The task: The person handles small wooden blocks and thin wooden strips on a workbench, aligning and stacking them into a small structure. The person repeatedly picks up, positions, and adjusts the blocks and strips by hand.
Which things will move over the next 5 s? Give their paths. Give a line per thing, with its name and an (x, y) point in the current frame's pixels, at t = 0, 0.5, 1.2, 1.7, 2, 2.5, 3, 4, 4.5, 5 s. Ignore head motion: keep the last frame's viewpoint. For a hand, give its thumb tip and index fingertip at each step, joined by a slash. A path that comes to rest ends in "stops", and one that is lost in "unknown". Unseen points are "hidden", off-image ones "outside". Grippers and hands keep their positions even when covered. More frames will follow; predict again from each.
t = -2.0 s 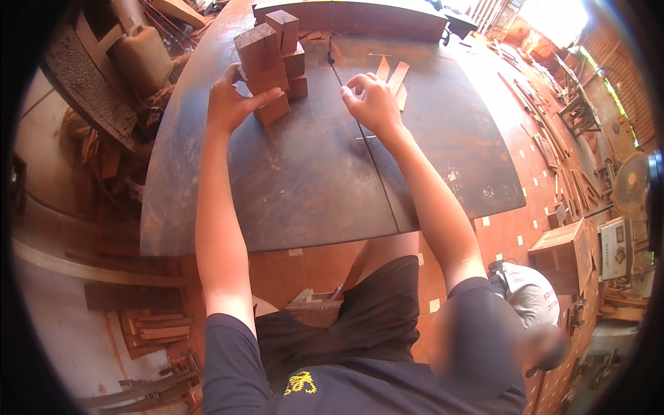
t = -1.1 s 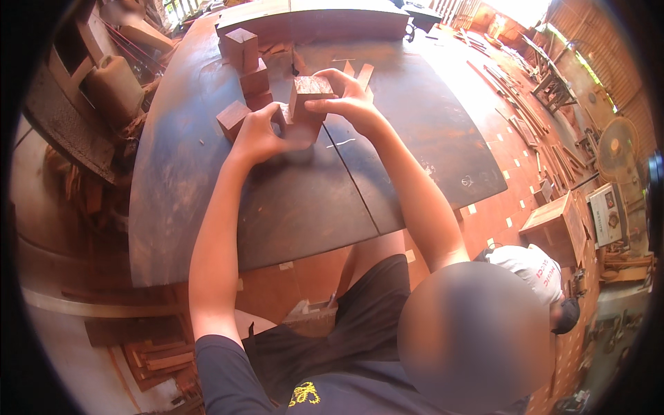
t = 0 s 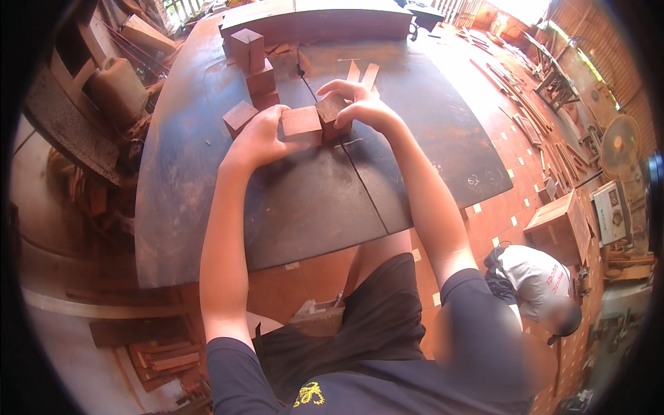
reddish wooden block: (302, 126) (302, 125) (308, 126) (309, 137) stops
reddish wooden block: (240, 118) (240, 118) (240, 118) (254, 122) (249, 122) (296, 104) (301, 105) stops
left hand: (304, 146)/(289, 116) (310, 140)/(294, 110) (314, 134)/(302, 105) (248, 111)/(239, 96) (252, 125)/(234, 97) (296, 113)/(278, 71) (295, 127)/(280, 79) (270, 85)/(262, 62) (261, 66)/(215, 55) (265, 76)/(235, 61)
right hand: (340, 123)/(322, 96) (337, 128)/(318, 95) (335, 126)/(315, 98) (325, 91)/(319, 96) (324, 91)/(320, 97) (319, 96)/(317, 94) (316, 108)/(307, 87) (325, 80)/(322, 69) (331, 74)/(326, 70) (331, 78)/(331, 74)

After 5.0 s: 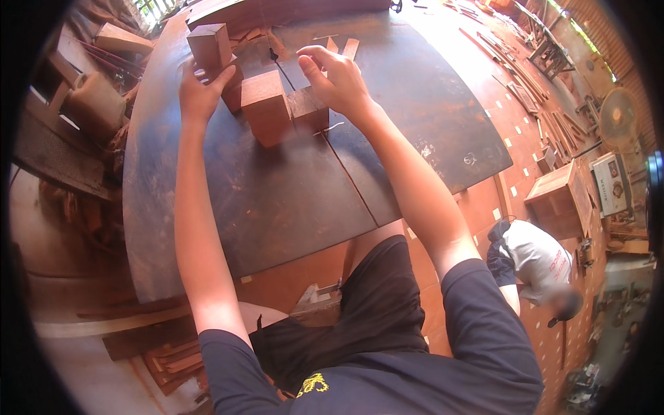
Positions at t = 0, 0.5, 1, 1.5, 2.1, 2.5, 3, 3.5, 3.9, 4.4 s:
reddish wooden block with dark crack: (210, 48) (175, 53) (198, 31) (291, 26) (301, 32) (294, 44) (292, 42) (274, 45) (265, 56) (243, 63)
reddish wooden block: (230, 76) (205, 72) (231, 61) (290, 82) (294, 79) (295, 91) (300, 103) (297, 96) stops
left hand: (234, 66)/(202, 55) (202, 61)/(182, 63) (228, 50)/(207, 40) (292, 61)/(273, 26) (311, 72)/(278, 28) (303, 81)/(276, 41) (303, 86)/(276, 40) (284, 73)/(274, 42) (267, 67)/(258, 49) (244, 67)/(232, 47)
right hand: (302, 60)/(303, 55) (308, 54)/(307, 48) (301, 52)/(301, 43) (291, 70)/(308, 7) (292, 71)/(303, 16) (290, 72)/(301, 29) (295, 62)/(304, 30) (282, 74)/(293, 30) (276, 87)/(284, 47) (292, 68)/(294, 42)

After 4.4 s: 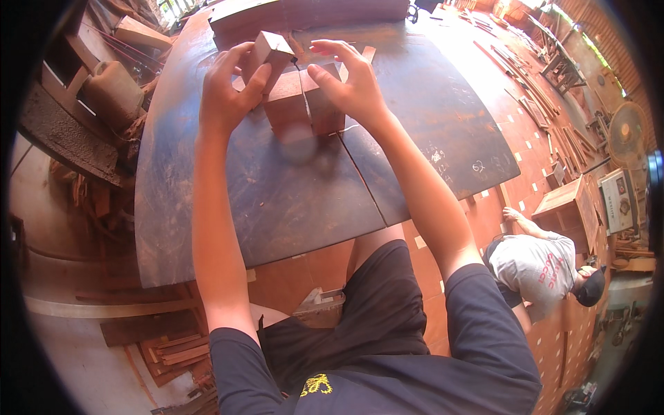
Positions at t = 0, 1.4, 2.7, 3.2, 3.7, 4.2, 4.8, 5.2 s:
reddish wooden block: (329, 123) (329, 123) (326, 126) (314, 140) (307, 152) stops
reddish wooden block: (295, 132) (295, 132) (291, 132) (280, 147) (271, 164) stops
reddish wooden block: (287, 102) (287, 102) (284, 112) (271, 127) (262, 144) stops
reddish wooden block with dark crack: (269, 60) (267, 82) (271, 79) (254, 94) (242, 114) stops
reddish wooden block: (323, 93) (323, 93) (318, 86) (302, 101) (293, 115) stops
left hand: (267, 66)/(255, 46) (269, 76)/(261, 42) (296, 135)/(271, 84) (269, 153)/(272, 112) (246, 164)/(254, 125) (243, 163)/(249, 124) (245, 164)/(252, 125) (236, 162)/(248, 129)
right hand: (312, 69)/(314, 46) (304, 74)/(312, 63) (343, 61)/(339, 92) (320, 86)/(314, 98) (322, 94)/(309, 107) (317, 91)/(307, 104) (320, 100)/(309, 106) (317, 101)/(308, 106)

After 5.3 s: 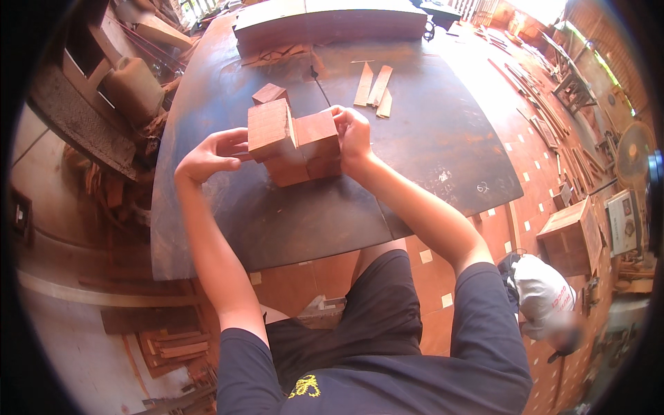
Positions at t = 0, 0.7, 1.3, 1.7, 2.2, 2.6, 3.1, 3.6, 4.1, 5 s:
reddish wooden block: (316, 135) (313, 146) (313, 146) (313, 146) (313, 146) (313, 146) (313, 146) (313, 146) (313, 146) (322, 153)
reddish wooden block: (269, 94) (270, 96) (223, 95) (267, 76) (306, 93) (318, 101) stops
left hand: (242, 164)/(260, 133) (272, 120)/(263, 101) (220, 96)/(203, 99) (256, 93)/(220, 91) (285, 107)/(264, 90) (272, 101)/(276, 78) (253, 88)/(276, 86) (237, 86)/(271, 85) (250, 87)/(279, 93) (252, 88)/(278, 95)
right hand: (337, 114)/(325, 118) (346, 94)/(315, 107) (373, 79)/(344, 85) (346, 87)/(333, 76) (318, 117)/(321, 78) (331, 121)/(333, 89) (334, 129)/(328, 94) (315, 147)/(310, 88) (319, 141)/(307, 92) (324, 133)/(305, 97)

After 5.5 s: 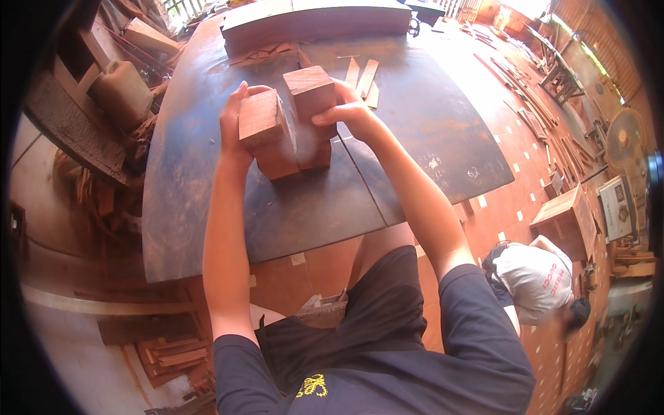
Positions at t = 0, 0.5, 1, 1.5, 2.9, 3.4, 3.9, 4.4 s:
reddish wooden block: (315, 131) (307, 138) (307, 141) (304, 142) (303, 141) (305, 144) (310, 148) (317, 146)
reddish wooden block: (310, 91) (301, 98) (298, 100) (300, 100) (303, 106) (305, 108) (309, 112) (317, 112)
left hand: (241, 84)/(267, 90) (240, 84)/(268, 89) (241, 85)/(266, 89) (242, 84)/(269, 90) (252, 94)/(271, 110) (252, 95)/(271, 111) (250, 95)/(271, 109) (254, 97)/(280, 111)
right hand: (315, 120)/(300, 87) (308, 131)/(293, 88) (302, 136)/(292, 86) (302, 137)/(295, 84) (319, 104)/(297, 93) (319, 109)/(303, 96) (327, 135)/(308, 107) (335, 160)/(315, 117)

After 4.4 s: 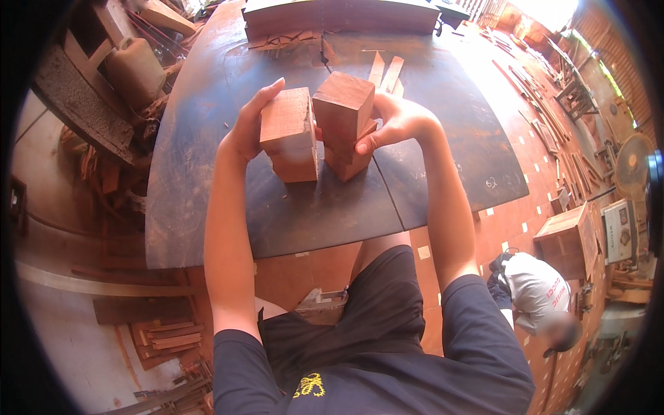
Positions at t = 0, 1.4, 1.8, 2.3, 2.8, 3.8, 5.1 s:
reddish wooden block: (347, 165) (346, 181) stops
reddish wooden block: (298, 171) (295, 187) stops
reddish wooden block: (294, 153) (292, 175) (291, 176) (291, 176) (292, 172) (267, 128) (265, 134)
reddish wooden block with dark crack: (286, 118) (283, 141) (282, 140) (282, 140) (284, 139) (252, 103) (257, 106)
reddish wooden block: (348, 141) (345, 164) (347, 164) (345, 162) (356, 154) (354, 88) (296, 88)
reddish wooden block: (343, 105) (343, 124) (344, 124) (342, 120) (353, 107) (349, 60) (343, 95)
left hand: (278, 81)/(304, 99) (283, 95)/(295, 116) (282, 95)/(304, 116) (265, 84)/(315, 100) (271, 72)/(325, 95) (210, 76)/(251, 81) (216, 78)/(247, 88)
right hand: (359, 157)/(339, 109) (368, 174)/(329, 138) (370, 179)/(328, 142) (371, 177)/(323, 129) (377, 161)/(322, 104) (339, 94)/(352, 79) (331, 112)/(353, 91)

